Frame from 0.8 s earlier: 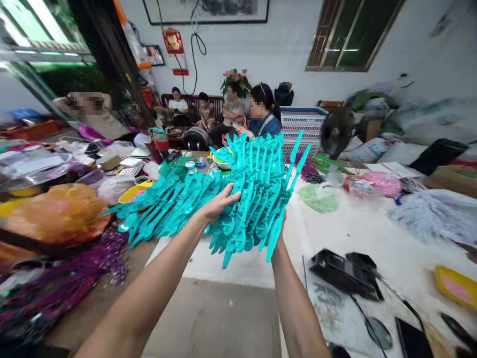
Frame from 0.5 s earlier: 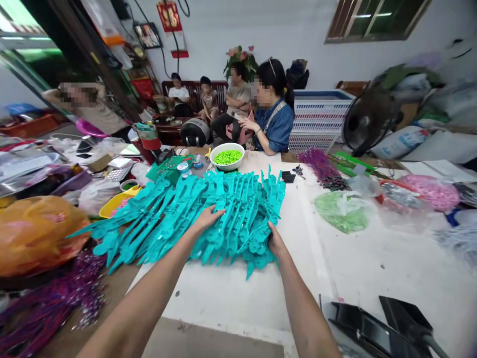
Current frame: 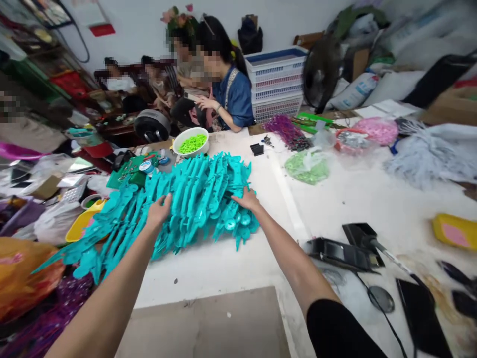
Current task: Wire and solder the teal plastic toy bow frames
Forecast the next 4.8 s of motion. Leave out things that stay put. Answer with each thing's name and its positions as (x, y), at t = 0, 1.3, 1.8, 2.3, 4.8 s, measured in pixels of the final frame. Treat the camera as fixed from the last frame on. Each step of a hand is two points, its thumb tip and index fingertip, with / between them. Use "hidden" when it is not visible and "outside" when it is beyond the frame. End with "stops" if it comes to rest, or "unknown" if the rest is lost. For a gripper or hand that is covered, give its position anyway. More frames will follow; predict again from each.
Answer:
bunch of teal plastic bow frames: hidden (207, 203) (208, 192) (207, 186) (207, 186)

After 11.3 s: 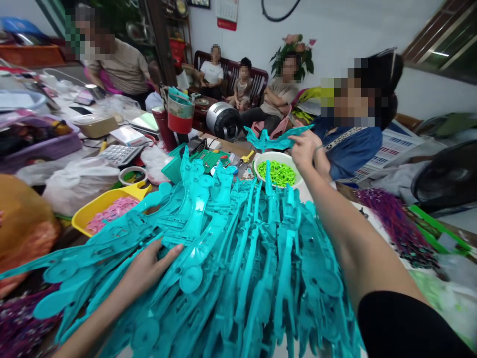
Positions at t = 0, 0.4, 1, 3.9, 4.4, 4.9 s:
bunch of teal plastic bow frames: (205, 259) (218, 316) (218, 316) hidden hidden hidden
teal plastic bow frame: (274, 139) (326, 205) outside hidden hidden hidden
left hand: (181, 244)/(173, 250) (193, 266)/(169, 192) unknown
right hand: (296, 142)/(287, 138) (452, 134)/(456, 134) (365, 159)/(347, 151) unknown

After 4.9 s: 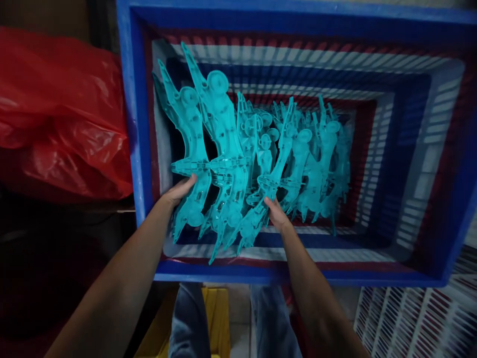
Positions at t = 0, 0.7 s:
bunch of teal plastic bow frames: (221, 171) (230, 176)
left hand: (197, 173)/(201, 173) (209, 187)/(211, 179)
right hand: (265, 198)/(266, 185) (262, 210)/(269, 191)

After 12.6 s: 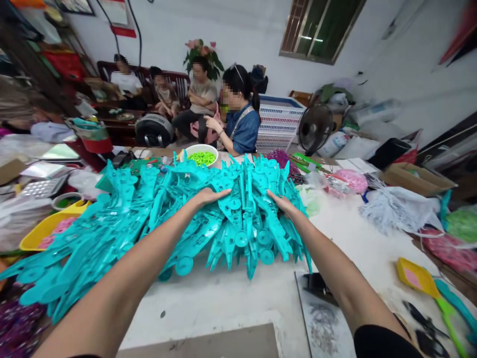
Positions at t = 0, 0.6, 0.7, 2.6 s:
bunch of teal plastic bow frames: (250, 212) (259, 222) (260, 222) (322, 342)
left hand: (231, 191)/(223, 194) (261, 193)/(264, 183) (263, 184)/(263, 180) unknown
right hand: (267, 192)/(267, 198) (268, 254)/(267, 222) (278, 239)/(272, 218) outside

